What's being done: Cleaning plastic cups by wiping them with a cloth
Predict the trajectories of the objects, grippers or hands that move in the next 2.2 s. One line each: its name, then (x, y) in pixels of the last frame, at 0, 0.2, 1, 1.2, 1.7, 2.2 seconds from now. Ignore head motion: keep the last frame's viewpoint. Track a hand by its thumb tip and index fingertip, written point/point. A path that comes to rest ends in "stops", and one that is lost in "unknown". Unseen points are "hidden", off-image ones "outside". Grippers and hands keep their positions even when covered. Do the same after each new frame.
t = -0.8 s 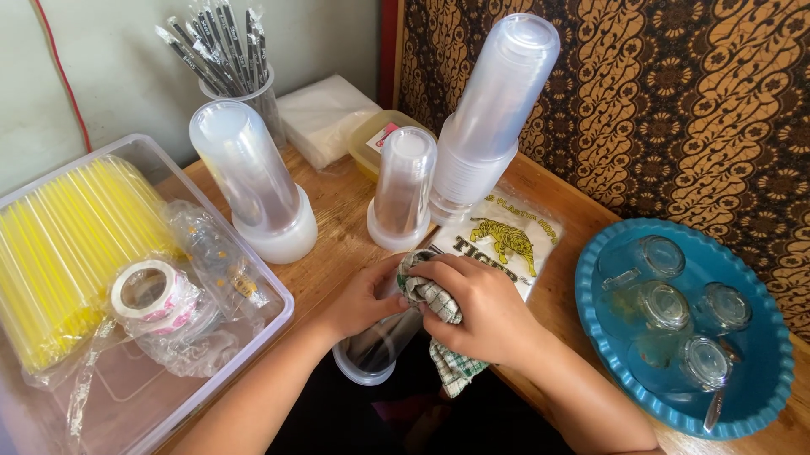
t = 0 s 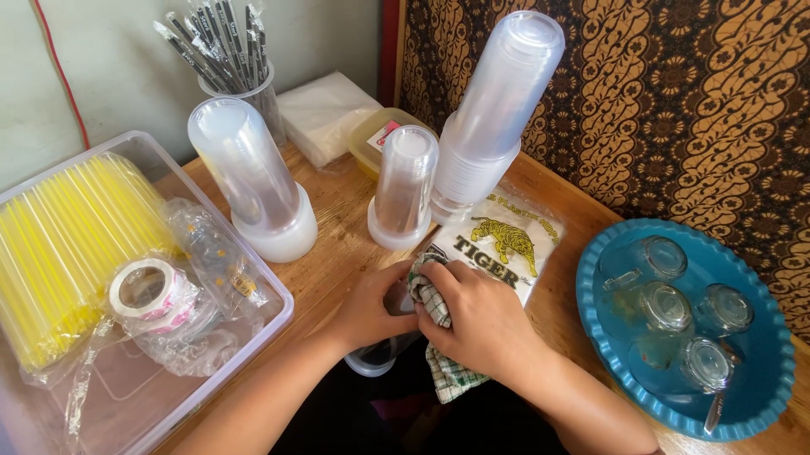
clear plastic cup: (383, 326) (381, 331) (351, 280) (352, 282) (350, 280) (361, 266)
green and white checked cloth: (437, 316) (438, 318) (390, 296) (388, 300) (382, 301) (396, 293)
left hand: (426, 317)/(426, 267) (423, 320)/(426, 267) (336, 238)/(379, 238) (318, 229)/(371, 228) (311, 240)/(370, 236) (324, 234)/(377, 219)
right hand: (418, 310)/(423, 274) (419, 319)/(421, 278) (377, 315)/(378, 270) (370, 330)/(371, 280) (378, 359)/(375, 322) (400, 323)/(397, 303)

